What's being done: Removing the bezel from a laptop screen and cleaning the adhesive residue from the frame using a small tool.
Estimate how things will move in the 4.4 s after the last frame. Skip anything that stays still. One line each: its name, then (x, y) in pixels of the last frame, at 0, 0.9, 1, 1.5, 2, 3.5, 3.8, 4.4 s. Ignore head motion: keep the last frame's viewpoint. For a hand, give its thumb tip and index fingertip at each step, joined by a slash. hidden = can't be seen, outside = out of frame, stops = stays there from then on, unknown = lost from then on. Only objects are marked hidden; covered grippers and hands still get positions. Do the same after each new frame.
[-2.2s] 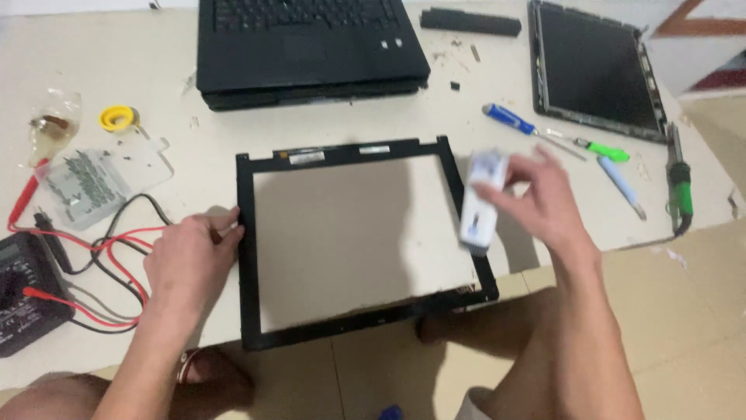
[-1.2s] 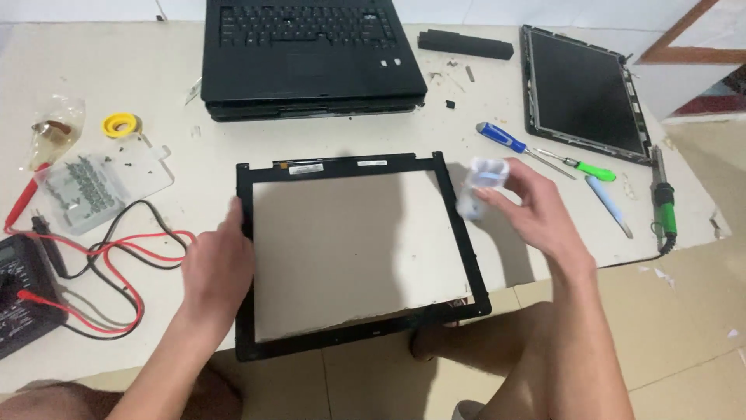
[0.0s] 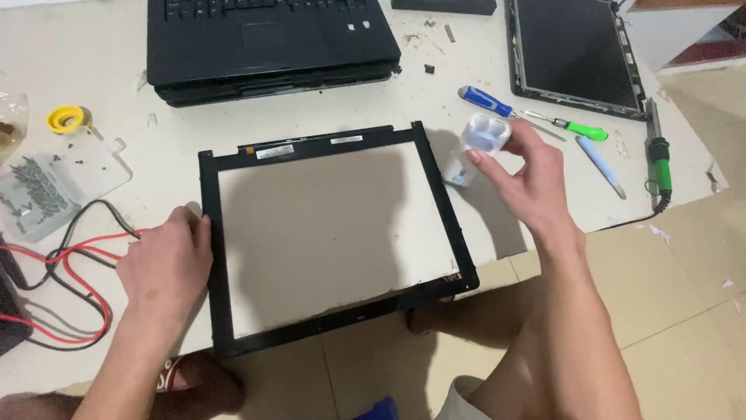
black laptop screen bezel: (333, 233) (329, 210) (328, 211) (331, 207) (331, 208) (325, 208) (327, 209) (322, 206)
white cleaning brush: (476, 149) (470, 204) (480, 188) (394, 245) (472, 203) (453, 218) (494, 190) (418, 258)
left hand: (201, 220)/(191, 233) (215, 217)/(188, 244) (218, 219)/(190, 249) (231, 246)/(181, 260) (230, 249)/(178, 260) (228, 247)/(173, 264) (230, 246)/(176, 263) (230, 252)/(185, 266)
right hand: (471, 152)/(486, 132) (463, 184)/(468, 184) (472, 169)/(479, 163) (404, 254)/(387, 231) (479, 197)/(481, 180) (450, 205)/(459, 192) (483, 181)/(503, 168) (419, 285)/(397, 249)

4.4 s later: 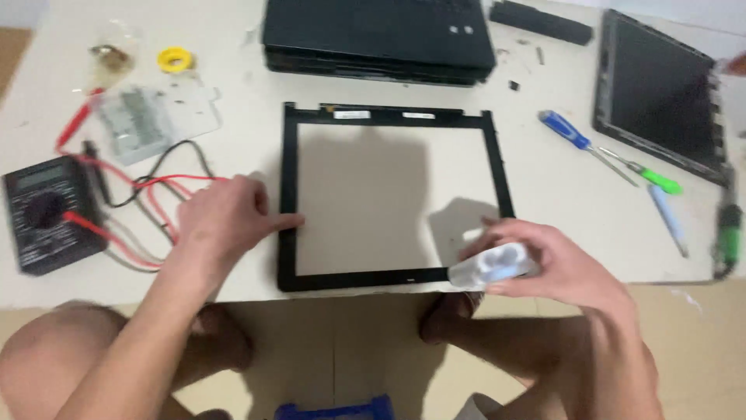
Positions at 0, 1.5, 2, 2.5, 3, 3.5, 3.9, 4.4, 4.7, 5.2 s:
black laptop screen bezel: (394, 196) (413, 188) (402, 195) (402, 198) (405, 200) (402, 202) (399, 204) (407, 202) (410, 199) (404, 205)
white cleaning brush: (490, 267) (315, 291) (534, 240) (523, 248) (572, 216) (559, 131) (534, 67) (438, 69) (324, 73) (617, 116)
left hand: (301, 219)/(258, 221) (299, 225)/(262, 215) (299, 224)/(246, 222) (300, 225)/(250, 223) (301, 224)/(252, 220) (291, 192)/(262, 206) (293, 198)/(262, 203) (301, 201)/(293, 154) (298, 201)/(301, 168) (295, 199)/(301, 165)
right hand: (484, 293)/(469, 253) (318, 307)/(302, 273) (536, 250)/(521, 225) (524, 259)/(515, 234) (580, 216)/(592, 193) (556, 133)/(566, 146) (531, 58)/(549, 90) (432, 62)/(465, 85) (313, 71)/(351, 84) (607, 116)/(636, 134)

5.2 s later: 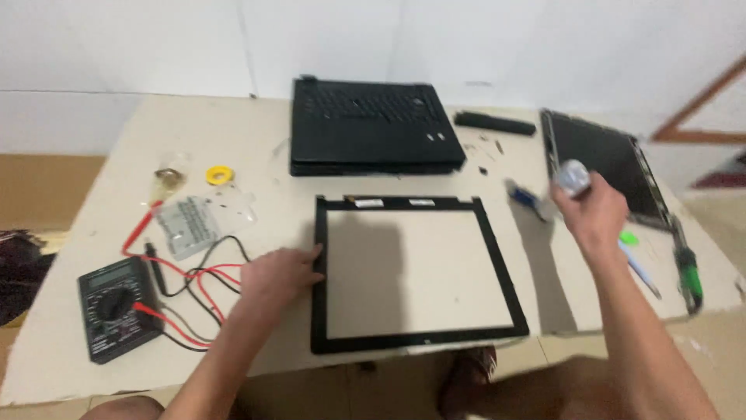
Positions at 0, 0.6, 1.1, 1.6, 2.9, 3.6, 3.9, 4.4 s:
black laptop screen bezel: (410, 271) (418, 271) (412, 269) (416, 273) (425, 271) (396, 283) (381, 286) (386, 279)
white cleaning brush: (562, 187) (638, 284) (651, 323) (558, 252) (564, 249) (592, 231) (412, 174) (460, 184)
left hand: (320, 275)/(321, 247) (328, 275)/(322, 248) (324, 275)/(319, 248) (316, 260)/(304, 262) (304, 259)/(302, 265) (302, 292)/(310, 272) (300, 290)/(297, 286) (301, 288)/(300, 280)
right hand: (555, 187)/(581, 198) (622, 288)/(640, 279) (642, 314)/(664, 315) (567, 225)/(565, 242) (510, 240)/(507, 255) (562, 233)/(594, 242) (402, 179)/(421, 187) (447, 181)/(469, 199)

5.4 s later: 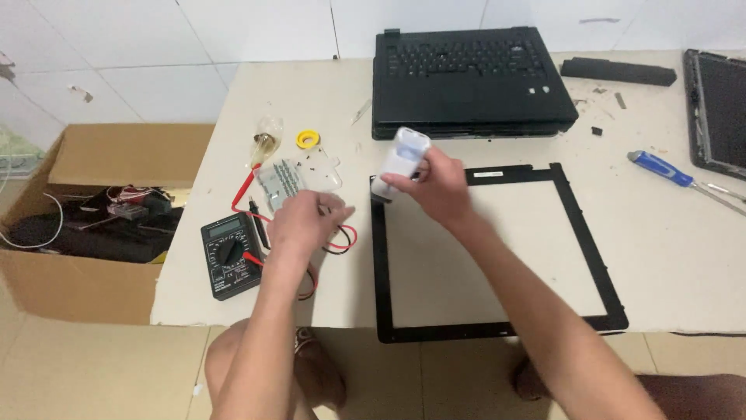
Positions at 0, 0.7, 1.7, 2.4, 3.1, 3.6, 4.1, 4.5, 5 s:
black laptop screen bezel: (487, 251) (487, 251) (482, 257) (517, 251) (620, 277) (573, 249) (604, 234) (575, 275) (617, 203)
white cleaning brush: (399, 165) (646, 138) (433, 328) (639, 330) (665, 138) (725, 254) stops
left hand: (344, 210)/(345, 209) (366, 217)/(359, 224) (408, 243)/(383, 239) (416, 250)/(372, 248) (422, 255)/(382, 244) (460, 300)/(460, 310) (517, 257)/(515, 250) (475, 156)/(448, 151) (428, 228)/(402, 215)
right hand: (384, 175)/(409, 163) (612, 144)/(653, 142) (431, 340)/(422, 310) (611, 334)/(630, 338) (650, 153)/(668, 134) (728, 235)/(745, 261) (660, 319)/(663, 268) (614, 252)/(632, 227) (720, 197)/(737, 207)

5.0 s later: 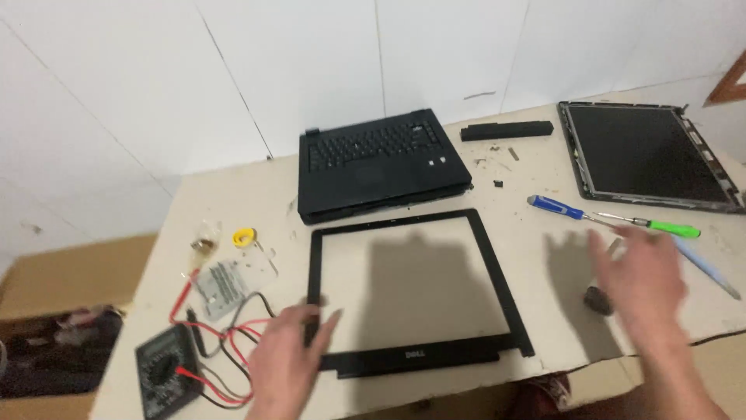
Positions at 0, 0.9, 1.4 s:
black laptop screen bezel: (410, 289) (413, 309) (417, 311)
light blue pen-shaped tool: (704, 266) (683, 252) hidden
left hand: (343, 310)/(324, 300) (350, 342)/(331, 312) (327, 402)/(324, 351)
right hand: (584, 233)/(606, 236) (688, 266)/(698, 262) (655, 303)/(656, 325)

